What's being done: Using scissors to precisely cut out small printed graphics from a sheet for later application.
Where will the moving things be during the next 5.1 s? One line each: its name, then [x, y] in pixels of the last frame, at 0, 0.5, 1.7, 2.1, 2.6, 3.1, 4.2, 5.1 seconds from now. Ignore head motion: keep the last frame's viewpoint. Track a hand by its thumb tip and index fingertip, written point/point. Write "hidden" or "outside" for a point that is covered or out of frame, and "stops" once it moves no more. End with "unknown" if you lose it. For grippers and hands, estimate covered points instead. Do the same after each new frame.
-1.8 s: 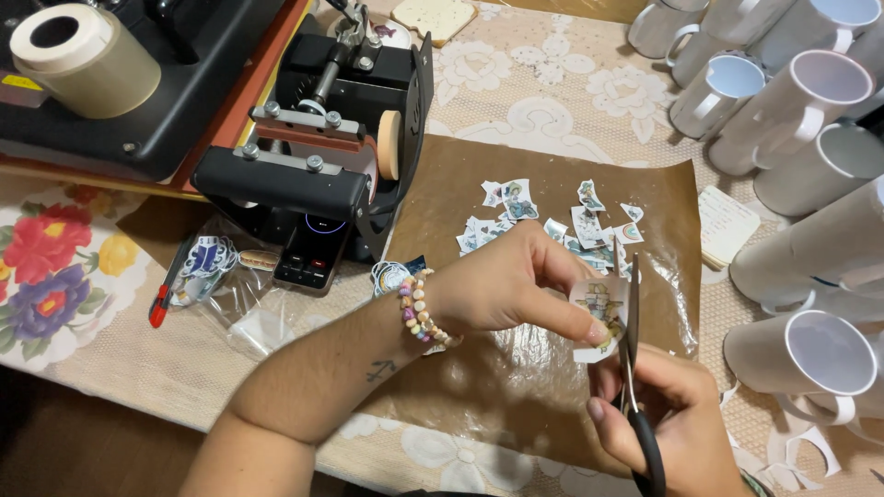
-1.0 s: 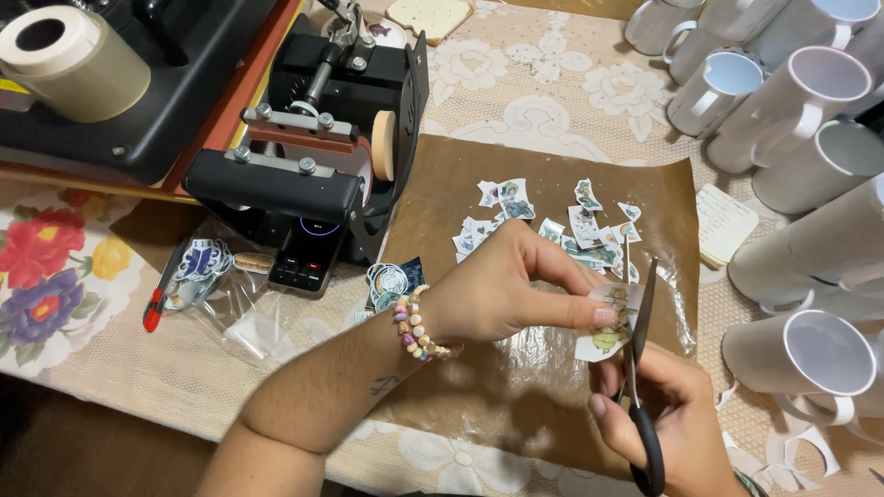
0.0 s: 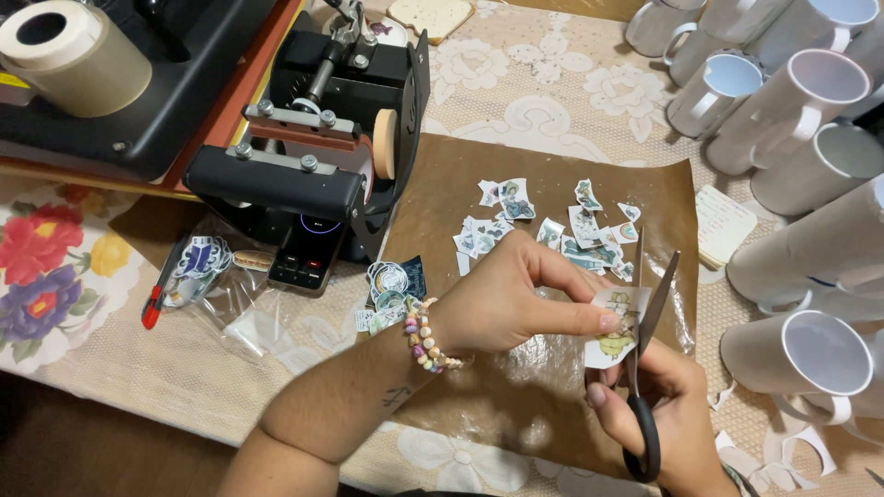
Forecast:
left hand: [614, 327]/[601, 326] [610, 319]/[605, 315] [604, 323]/[609, 317] [614, 320]/[615, 315] [618, 330]/[621, 320] [621, 325]/[625, 312] [622, 325]/[622, 318] [636, 314]/[633, 307]
right hand: [591, 385]/[611, 391] [587, 375]/[608, 384] [598, 403]/[620, 415] [605, 407]/[627, 417] [599, 400]/[618, 404] [595, 388]/[618, 397] [600, 386]/[622, 399] [606, 396]/[630, 410]

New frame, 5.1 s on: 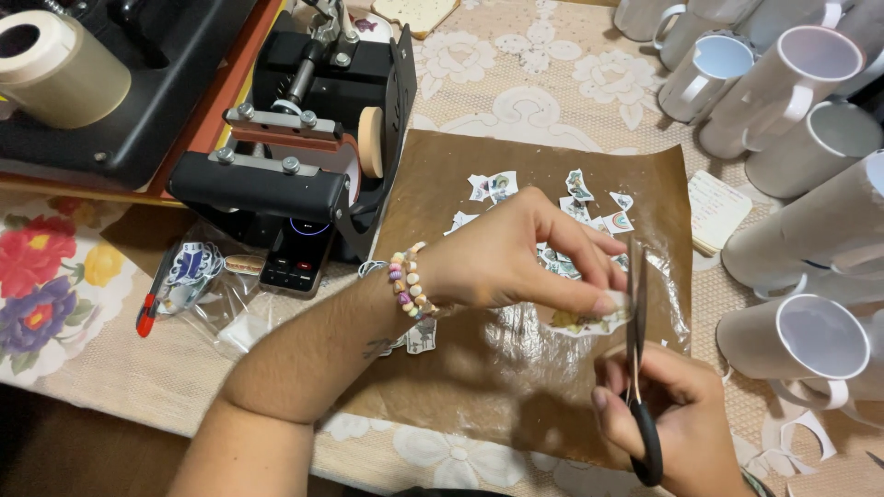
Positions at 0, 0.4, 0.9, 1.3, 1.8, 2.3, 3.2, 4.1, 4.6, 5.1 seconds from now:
black-handled scissors: [635, 364] [652, 276] [657, 283] [660, 279] [652, 281] [632, 286] [636, 286] [643, 289] [659, 288] [665, 283]
paper cutout with yellow cartoon figure: [591, 318] [640, 218] [635, 225] [638, 222] [639, 206] [633, 200] [635, 213] [642, 222] [645, 229] [645, 236]
left hand: [615, 307]/[613, 299] [653, 245]/[639, 239] [650, 240]/[620, 286] [646, 241]/[650, 190] [639, 225]/[646, 229] [617, 215]/[618, 191] [626, 229]/[626, 214] [636, 240]/[632, 234] [647, 247]/[628, 281] [654, 258]/[633, 283]
right hand: [595, 390]/[620, 402] [593, 292]/[617, 323] [597, 297]/[621, 314] [601, 300]/[623, 320] [591, 305]/[617, 323] [573, 318]/[597, 325] [579, 316]/[605, 327] [587, 314]/[612, 329] [601, 308]/[626, 327] [605, 305]/[626, 326]

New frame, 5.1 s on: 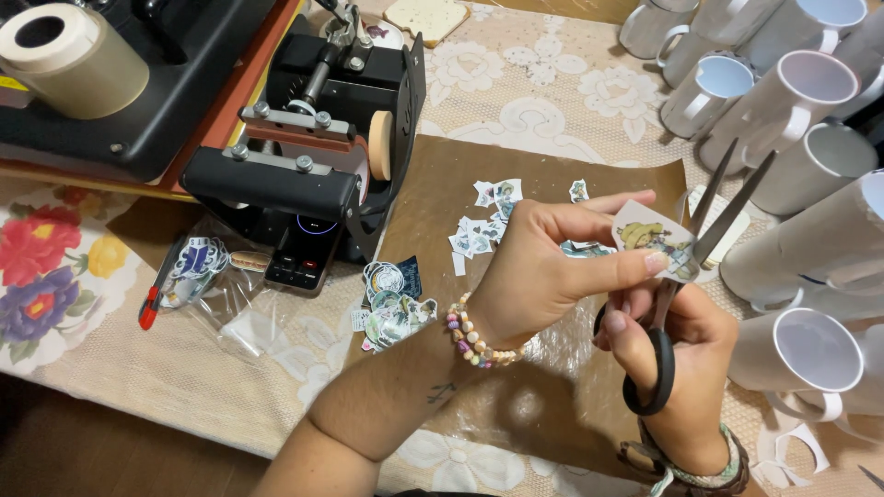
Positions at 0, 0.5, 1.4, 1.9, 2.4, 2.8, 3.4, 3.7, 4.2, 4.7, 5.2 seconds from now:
black-handled scissors: [670, 290] [657, 289] [635, 291] [645, 294] [652, 291] [657, 293] [658, 297] [658, 306] [661, 315] [658, 313] [660, 306]
paper cutout with yellow cartoon figure: [655, 242] [649, 223] [632, 233] [641, 243] [650, 242] [654, 249] [644, 252] [633, 260] [625, 275] stops
left hand: [662, 264]/[641, 287] [638, 238]/[640, 218] [624, 235]/[624, 220] [633, 244]/[633, 231] [637, 247]/[638, 230] [640, 254]/[642, 240] [633, 254]/[630, 248] [622, 262]/[618, 254] [614, 279]/[616, 261] [617, 282]/[617, 267] [621, 281]/[617, 269]
right hand: [610, 309]/[630, 330] [598, 314]/[621, 330] [580, 327]/[607, 336] [590, 325]/[616, 331] [596, 317]/[618, 335] [600, 312]/[620, 332] [601, 322]/[629, 340] [606, 341]/[634, 355] [623, 355]/[647, 363] [618, 349]/[645, 356] [616, 341]/[633, 343]

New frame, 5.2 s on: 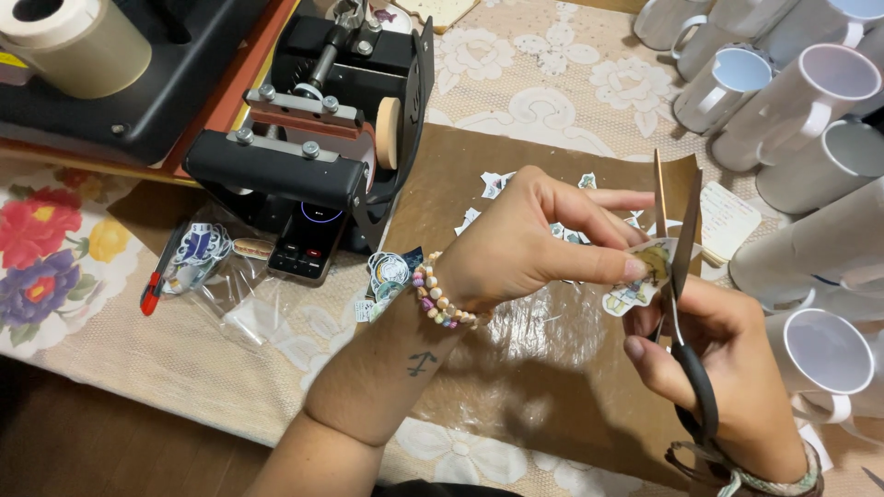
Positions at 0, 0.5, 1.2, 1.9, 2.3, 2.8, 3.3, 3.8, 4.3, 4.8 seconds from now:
black-handled scissors: [674, 304] [673, 292] [675, 292] [671, 292] [670, 296] [659, 317] [672, 329] [693, 276] [694, 279] [694, 283]
paper cutout with yellow cartoon figure: [644, 273] [650, 266] [645, 260] [641, 272] [632, 272] [610, 293] [613, 296] [657, 230] [653, 237] [647, 236]
left hand: [639, 277]/[635, 265] [645, 266]/[644, 256] [642, 258]/[638, 250] [641, 273]/[632, 267] [639, 272]/[616, 271] [613, 296]/[611, 282] [620, 297]/[618, 281] [673, 240]/[680, 235] [671, 256]/[679, 231] [669, 254]/[682, 226]
right hand: [628, 338]/[645, 340] [622, 323]/[643, 331] [624, 325]/[652, 337] [621, 324]/[644, 333] [621, 329]/[648, 341] [619, 349]/[645, 359] [638, 357]/[655, 363] [632, 304]/[654, 316] [631, 306]/[654, 316] [635, 316]/[660, 327]

